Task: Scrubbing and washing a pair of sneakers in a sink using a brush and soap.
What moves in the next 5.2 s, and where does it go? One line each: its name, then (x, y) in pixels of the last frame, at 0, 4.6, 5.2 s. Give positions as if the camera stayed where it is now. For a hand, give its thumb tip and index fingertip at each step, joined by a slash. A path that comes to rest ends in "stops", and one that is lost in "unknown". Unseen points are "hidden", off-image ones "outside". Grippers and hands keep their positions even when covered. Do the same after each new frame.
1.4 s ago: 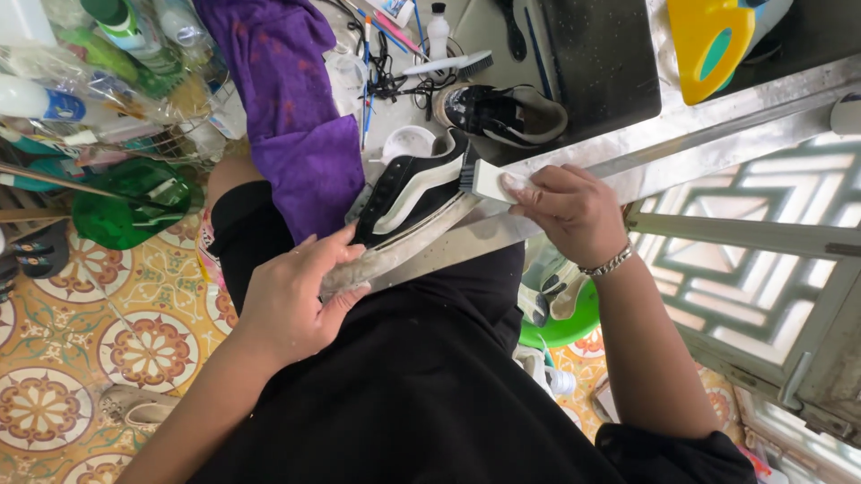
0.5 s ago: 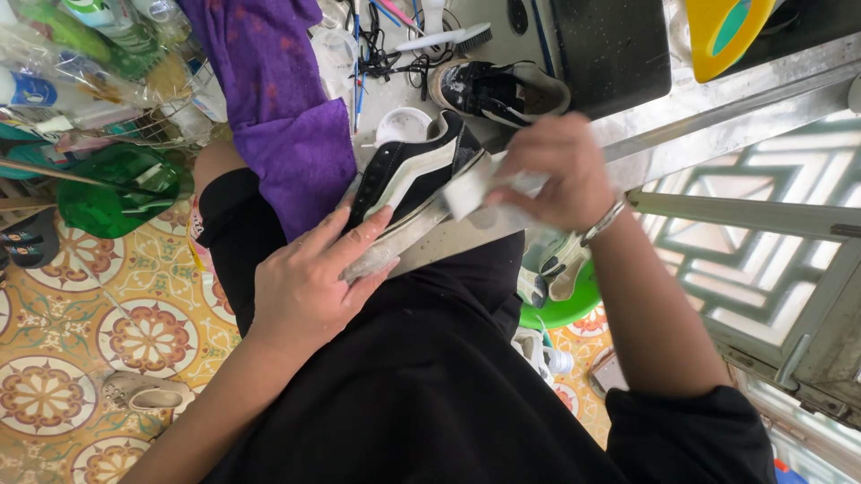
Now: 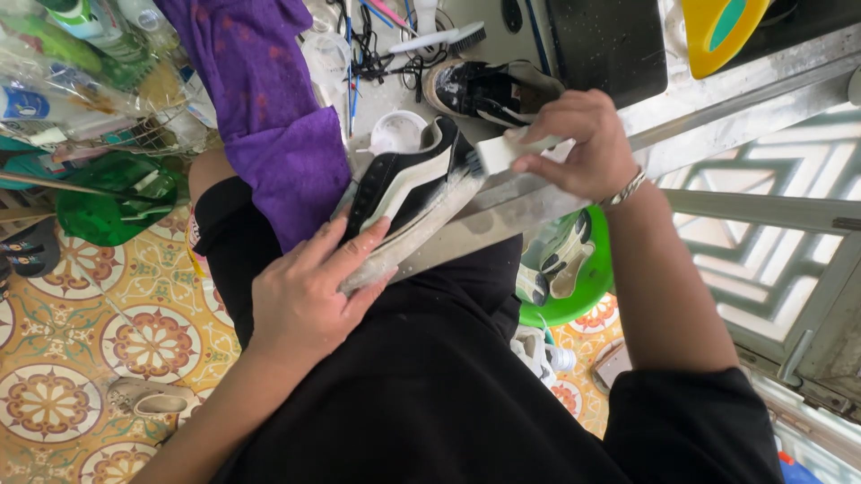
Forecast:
black sneaker with white stripe: (409, 196) (426, 173) (410, 177)
white scrub brush: (504, 152) (546, 118) (481, 190)
left hand: (387, 271)/(382, 216) (434, 248)/(424, 192) (401, 255)/(395, 200)
right hand: (499, 177)/(518, 156) (560, 154)/(562, 140) (499, 213)/(506, 196)

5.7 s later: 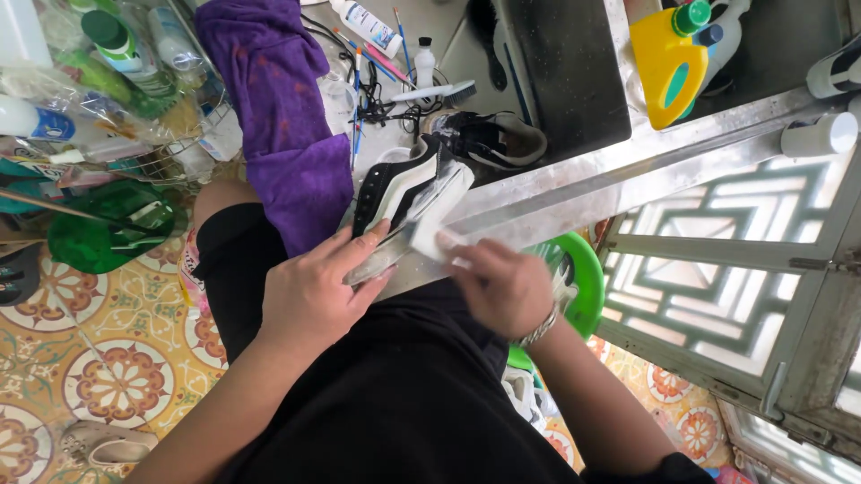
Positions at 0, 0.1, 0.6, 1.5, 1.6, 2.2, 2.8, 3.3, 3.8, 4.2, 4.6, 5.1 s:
black sneaker with white stripe: (404, 202) (403, 200) (405, 200) (406, 199) (403, 200) (399, 194) (408, 194) (413, 193) (412, 194) (409, 192) (418, 204) (409, 228)
white scrub brush: (436, 242) (462, 217) (424, 247) (448, 225) (458, 209) (434, 232) (422, 265) (452, 229) (442, 241) (435, 248) (413, 266) (459, 233)
left hand: (391, 272)/(388, 224) (391, 271)/(387, 224) (392, 272)/(390, 226) (389, 275)/(390, 228) (391, 273)/(387, 225) (390, 274)/(386, 218) (407, 284)/(401, 240) (403, 282)/(389, 255) (410, 275)/(388, 256) (412, 275)/(385, 260) (407, 279)/(379, 264) (398, 301)/(366, 285)
right hand: (474, 251)/(474, 237) (479, 240)/(481, 228) (462, 248)/(459, 233) (461, 247)/(458, 233) (458, 252)/(452, 237) (447, 264)/(443, 255) (451, 279)/(447, 266) (453, 265)/(451, 254) (454, 267)/(453, 253) (450, 269)/(450, 261) (455, 268)/(454, 257) (483, 255)/(484, 243)

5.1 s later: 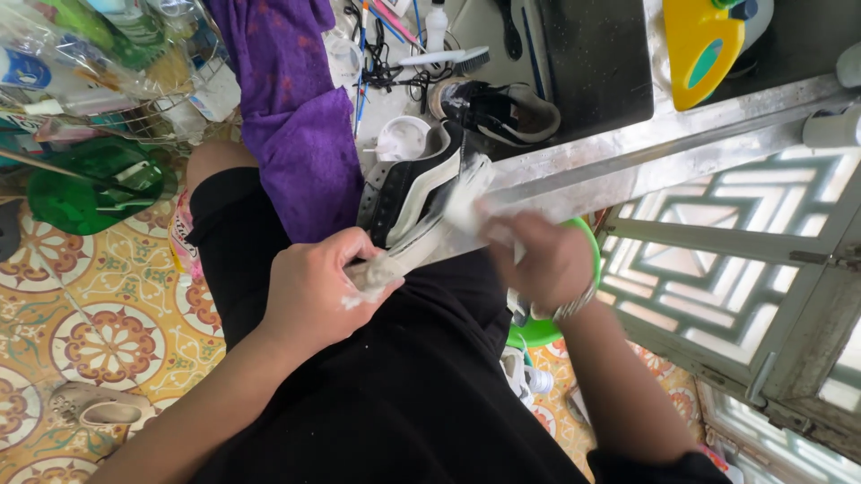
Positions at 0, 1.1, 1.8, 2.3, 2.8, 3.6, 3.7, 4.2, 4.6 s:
black sneaker with white stripe: (417, 206) (422, 210) (422, 209) (419, 212) (421, 213) (419, 203) (419, 208) (342, 196) (347, 182)
white scrub brush: (468, 212) (509, 177) (460, 230) (465, 221) (502, 184) (504, 168) (549, 136) (474, 141) (431, 144)
left hand: (404, 282)/(371, 264) (385, 286)/(366, 266) (382, 288)/(364, 267) (385, 285)/(367, 272) (386, 287)/(368, 268) (387, 282)/(364, 262) (385, 283)/(358, 265) (290, 266)/(272, 222) (315, 251)/(324, 173)
right hand: (493, 235)/(494, 223) (516, 219)/(514, 204) (506, 232)/(500, 212) (509, 233)/(501, 219) (508, 228)/(500, 209) (523, 202)/(524, 187) (550, 166)/(556, 145) (424, 155)/(424, 151) (447, 150)/(448, 144)

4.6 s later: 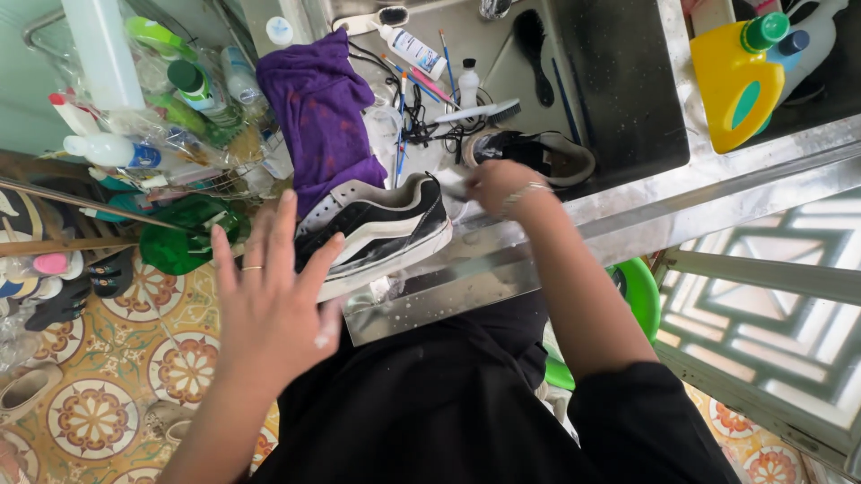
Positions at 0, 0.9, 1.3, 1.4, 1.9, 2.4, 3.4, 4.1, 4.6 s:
black sneaker with white stripe: (366, 239) (342, 247) (377, 252) (374, 251) (380, 260) (390, 257) (411, 255) (404, 251) (396, 256)
white scrub brush: (455, 188) (545, 197) (519, 244) (506, 253) (514, 246) (536, 235) (522, 254) (496, 279) (498, 276)
left hand: (337, 300)/(345, 235) (416, 254)/(443, 174) (466, 275)/(490, 188) (466, 275)/(488, 191) (472, 279)/(493, 200) (477, 277)/(493, 197) (498, 272)/(494, 194) (502, 273)/(494, 197) (476, 271)/(483, 204)
right hand: (469, 194)/(471, 188) (538, 234)/(554, 191) (517, 262)/(529, 230) (514, 266)/(526, 237) (513, 269)/(527, 239) (520, 266)/(534, 233) (533, 271)/(539, 251) (532, 276)/(537, 259) (517, 285)/(519, 257)

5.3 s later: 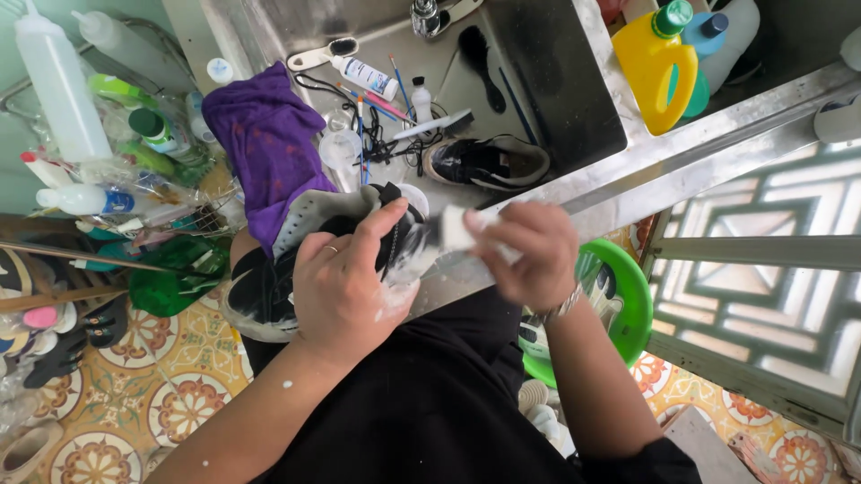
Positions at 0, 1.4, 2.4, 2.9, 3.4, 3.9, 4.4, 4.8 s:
black sneaker with white stripe: (318, 255) (340, 215) (287, 171) (384, 163) (404, 214) (402, 217) (372, 229) (357, 229)
white scrub brush: (457, 230) (451, 147) (428, 162) (503, 166) (468, 229) (447, 245) (431, 283) (403, 301)
left hand: (414, 266)/(399, 201) (383, 246)/(327, 161) (291, 163)/(242, 57) (422, 214)/(407, 167) (449, 247)/(435, 223) (443, 254)/(428, 231) (405, 313)/(387, 277) (399, 310)/(374, 273)
right hand: (467, 261)/(466, 240) (455, 178)/(458, 160) (451, 192)/(435, 165) (509, 201)/(513, 166) (478, 251)/(483, 235) (477, 261)/(479, 245) (446, 307)/(437, 284) (432, 309)/(425, 293)

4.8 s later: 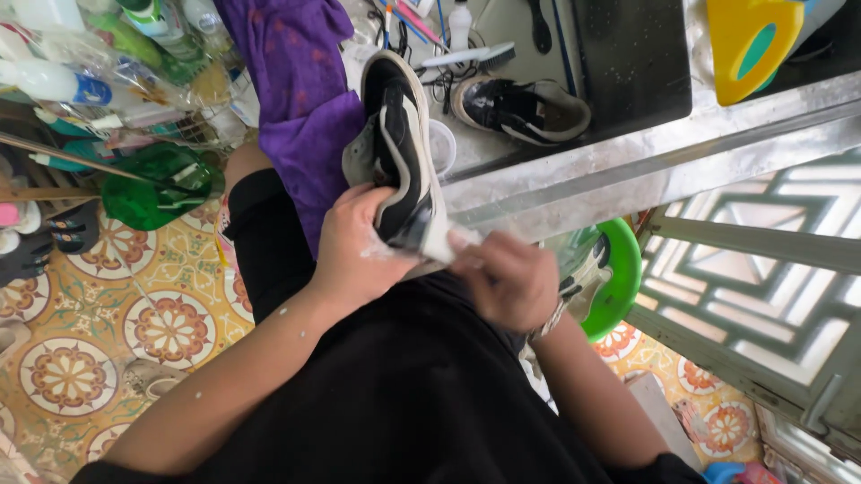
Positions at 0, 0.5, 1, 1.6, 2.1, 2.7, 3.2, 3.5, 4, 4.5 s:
black sneaker with white stripe: (400, 155) (386, 170) (391, 169) (394, 169) (402, 172) (401, 172) (395, 174) (396, 175) (392, 172) (390, 171)
white scrub brush: (439, 242) (423, 236) (437, 199) (431, 192) (425, 210) (462, 152) (421, 196) (431, 171) (408, 196) (424, 175)
left hand: (433, 251)/(411, 208) (411, 296)/(374, 231) (389, 265)/(362, 216) (379, 271)/(360, 227) (374, 278)/(353, 232) (371, 279)/(349, 239) (368, 279)/(351, 233) (369, 281)/(351, 236) (370, 277)/(349, 235) (370, 274)/(353, 228)
right hand: (467, 255)/(464, 237) (438, 254)/(438, 237) (452, 239)/(437, 222) (444, 228)/(427, 210) (454, 220)/(436, 209) (473, 192)/(456, 170) (462, 200)/(449, 177) (462, 187)/(447, 167) (462, 188)/(442, 174) (467, 188)/(441, 175)

